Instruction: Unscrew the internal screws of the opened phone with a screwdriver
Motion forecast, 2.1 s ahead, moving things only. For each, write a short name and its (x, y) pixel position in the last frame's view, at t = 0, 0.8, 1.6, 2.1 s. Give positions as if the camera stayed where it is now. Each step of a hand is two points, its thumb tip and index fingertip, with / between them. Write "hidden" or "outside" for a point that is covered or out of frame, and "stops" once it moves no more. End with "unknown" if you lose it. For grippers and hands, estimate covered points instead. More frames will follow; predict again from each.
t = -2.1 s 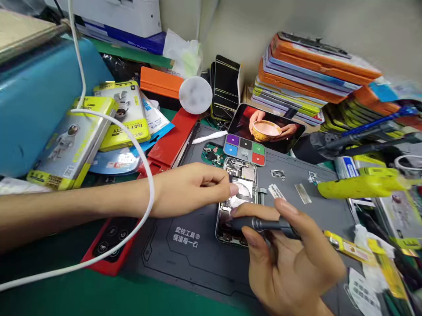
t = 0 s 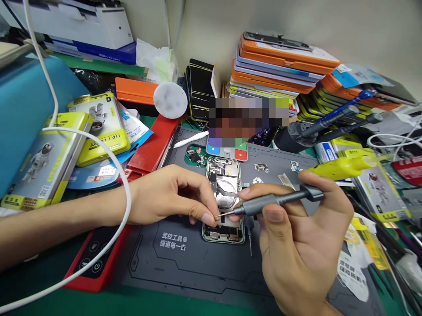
dark gray precision screwdriver: (272, 203) (241, 230) (229, 232) (221, 233)
left hand: (220, 225)/(216, 222) (206, 172)/(209, 182) (216, 176)/(213, 188) (220, 172)/(212, 191)
right hand: (269, 201)/(282, 174) (224, 220)/(231, 215) unknown

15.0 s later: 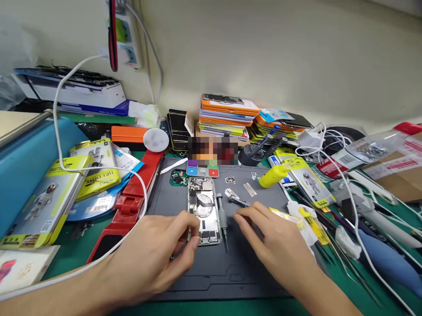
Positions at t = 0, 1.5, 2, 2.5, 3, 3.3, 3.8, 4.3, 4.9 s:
gray precision screwdriver: (222, 219) (214, 215) (207, 218) (208, 216) (204, 218) (210, 221) (219, 218) (231, 211) (258, 204)
left hand: (190, 232)/(195, 238) (189, 224)/(195, 227) (187, 222)/(189, 236) (185, 224)/(190, 235) (185, 226)/(190, 234) (190, 223)/(191, 235) (198, 237)/(204, 232) (202, 226)/(206, 230) (198, 212)/(183, 236)
right hand: (241, 214)/(236, 213) (216, 224)/(211, 201) (213, 226)/(205, 213) (212, 223)/(203, 206) (216, 226)/(202, 212) (223, 230)/(208, 213) (220, 229)/(217, 205) (229, 227)/(240, 187) (249, 213)/(271, 177)

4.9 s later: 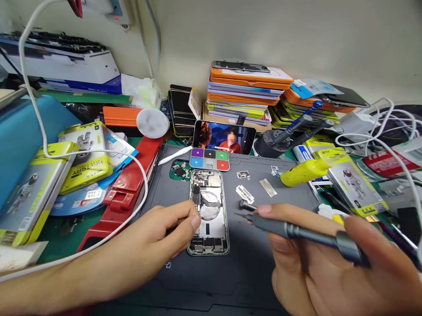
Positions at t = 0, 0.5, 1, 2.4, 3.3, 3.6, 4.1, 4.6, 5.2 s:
dark gray precision screwdriver: (247, 207) hidden hidden (285, 202) (257, 197) (252, 198) (258, 212) (253, 216) (247, 211)
gray precision screwdriver: (297, 233) (241, 224) (250, 224) (273, 210) hidden hidden (256, 190) stops
left hand: (201, 217)/(180, 245) (208, 226)/(195, 244) (207, 251)/(202, 257) (205, 251)/(203, 258) (204, 210)/(187, 239) (210, 224)/(202, 233) (212, 230)/(207, 234) (210, 236)/(206, 240) (213, 243)/(210, 244)
right hand: (271, 229)/(338, 194) (240, 209)/(232, 182) (246, 210)/(234, 185) (264, 201)/(278, 195) (246, 195)/(246, 167) (241, 202)/(249, 173) (251, 209)/(259, 178) (249, 218)/(255, 182) (243, 208)/(245, 178)

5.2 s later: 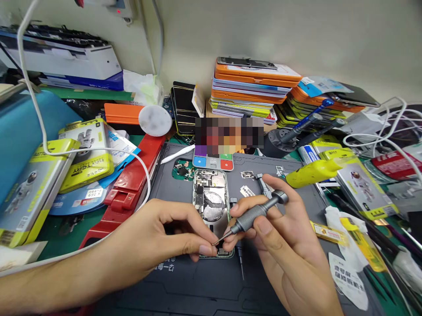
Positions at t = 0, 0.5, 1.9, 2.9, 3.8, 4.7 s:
dark gray precision screwdriver: (256, 214) (252, 216) (247, 216) (236, 240) (222, 241) (220, 248)
left hand: (219, 246)/(216, 247) (220, 251)/(215, 255) (219, 256)/(214, 257) (196, 192)/(185, 221) (200, 198)/(185, 230) (209, 210)/(195, 249)
right hand: (252, 211)/(252, 179) (250, 212)/(248, 179) (247, 212)/(246, 178) (230, 236)/(226, 220) (239, 266)/(218, 232) (223, 271)/(203, 242)

